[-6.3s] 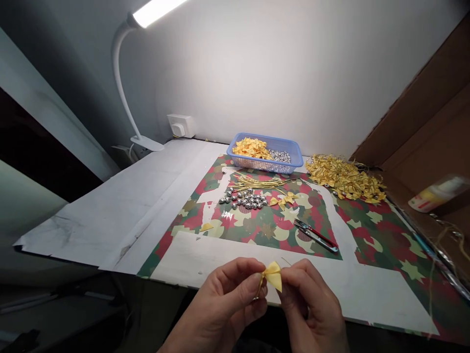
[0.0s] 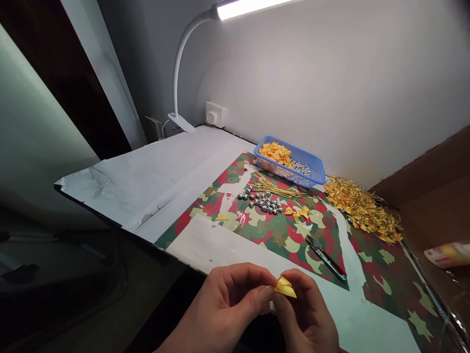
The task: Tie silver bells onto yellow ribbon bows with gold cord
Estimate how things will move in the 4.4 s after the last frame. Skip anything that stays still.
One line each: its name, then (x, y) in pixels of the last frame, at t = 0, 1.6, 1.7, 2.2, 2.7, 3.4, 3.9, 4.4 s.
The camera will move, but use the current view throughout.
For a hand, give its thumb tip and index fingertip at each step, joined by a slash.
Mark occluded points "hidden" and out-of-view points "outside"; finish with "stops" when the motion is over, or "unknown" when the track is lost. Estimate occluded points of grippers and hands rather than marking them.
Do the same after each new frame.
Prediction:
yellow ribbon bow: (283, 287) (270, 275) (273, 272) (274, 248) (276, 246) (279, 243) stops
silver bell: hidden hidden hidden hidden hidden (273, 249) (271, 263) (272, 271)
needle with thread: hidden (299, 300) (286, 283) hidden hidden (277, 259) (273, 268) hidden
left hand: (281, 287)/(282, 295) (274, 254)/(275, 260) (274, 251)/(276, 258) (272, 240)/(274, 245) (250, 202)/(255, 207) (280, 249)/(271, 247) (274, 267)/(273, 258) (267, 273)/(285, 273)
right hand: (277, 290)/(284, 278) (308, 269)/(297, 267) (297, 265)/(287, 264) (283, 247)/(273, 256) unknown

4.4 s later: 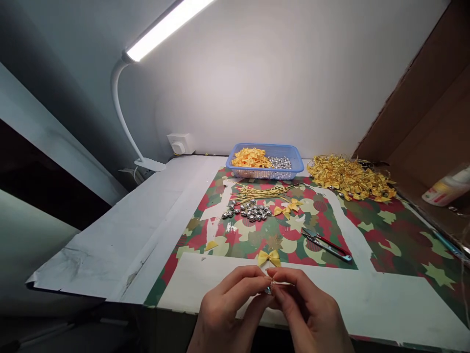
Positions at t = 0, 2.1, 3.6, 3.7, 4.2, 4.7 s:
yellow ribbon bow: (269, 258) (273, 267) (274, 274) (274, 274) (278, 272) (279, 278)
silver bell: (268, 290) (273, 279) (277, 276) (278, 276) (279, 279) hidden
needle with thread: hidden (375, 292) (282, 282) (283, 282) (283, 285) (284, 287)
left hand: (265, 294)/(279, 289) (265, 274)/(268, 257) (264, 278)/(270, 279) (264, 278)/(272, 280) (263, 281)/(276, 287) (265, 282)/(277, 286)
right hand: (277, 285)/(267, 282) (401, 271)/(411, 256) (299, 294)/(284, 288) (299, 294)/(284, 288) (298, 296)/(283, 291) (297, 298)/(284, 297)

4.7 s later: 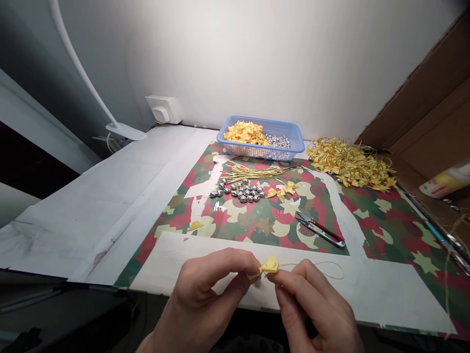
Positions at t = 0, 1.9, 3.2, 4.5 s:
yellow ribbon bow: (266, 267) (273, 275) (260, 266) (246, 292)
silver bell: hidden hidden (255, 291) (229, 328)
needle with thread: (270, 276) (283, 268) (264, 231) (335, 188)
left hand: (249, 271)/(263, 278) (251, 290)/(272, 300) (242, 259)/(249, 263) (247, 292)/(245, 300)
right hand: (284, 287)/(270, 287) (273, 279)/(281, 267) (264, 215)/(267, 233) (365, 149)/(364, 155)

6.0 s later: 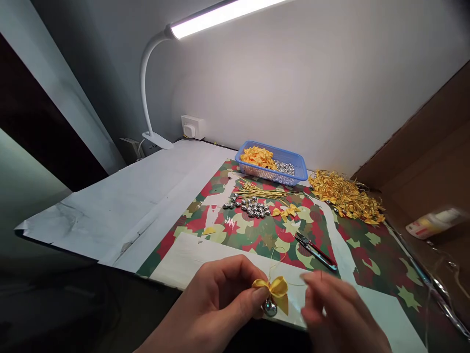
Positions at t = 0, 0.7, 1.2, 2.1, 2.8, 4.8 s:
yellow ribbon bow: (272, 291) (264, 284) (263, 282) (263, 297) (269, 319) (264, 267)
silver bell: (270, 308) (260, 296) (261, 296) (255, 302) (264, 327) hidden
needle with thread: (295, 284) (273, 272) (270, 267) (275, 278) hidden hidden
left hand: (279, 286)/(273, 302) (268, 280)/(262, 292) (264, 279)/(260, 290) (270, 310)/(268, 296) (270, 348)/(273, 247) (270, 189)/(270, 183)
right hand: (298, 295)/(305, 279) (275, 275)/(267, 285) (272, 280)/(262, 294) (281, 277)/(282, 303) (270, 307)/(254, 299) unknown

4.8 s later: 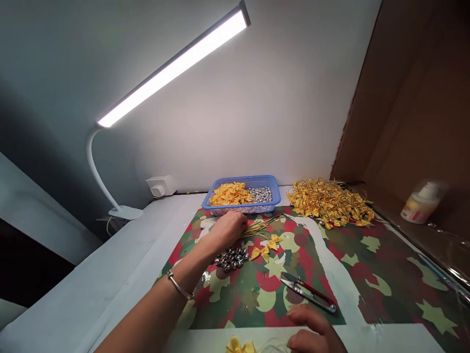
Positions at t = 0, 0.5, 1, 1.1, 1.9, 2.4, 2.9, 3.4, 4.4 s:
gold cord piece: hidden hidden (250, 340) outside outside outside outside outside outside
left hand: (252, 227)/(252, 219) (246, 222)/(245, 213) (254, 278)/(253, 274) (255, 305)/(255, 299) (227, 339)/(238, 328) outside outside outside outside

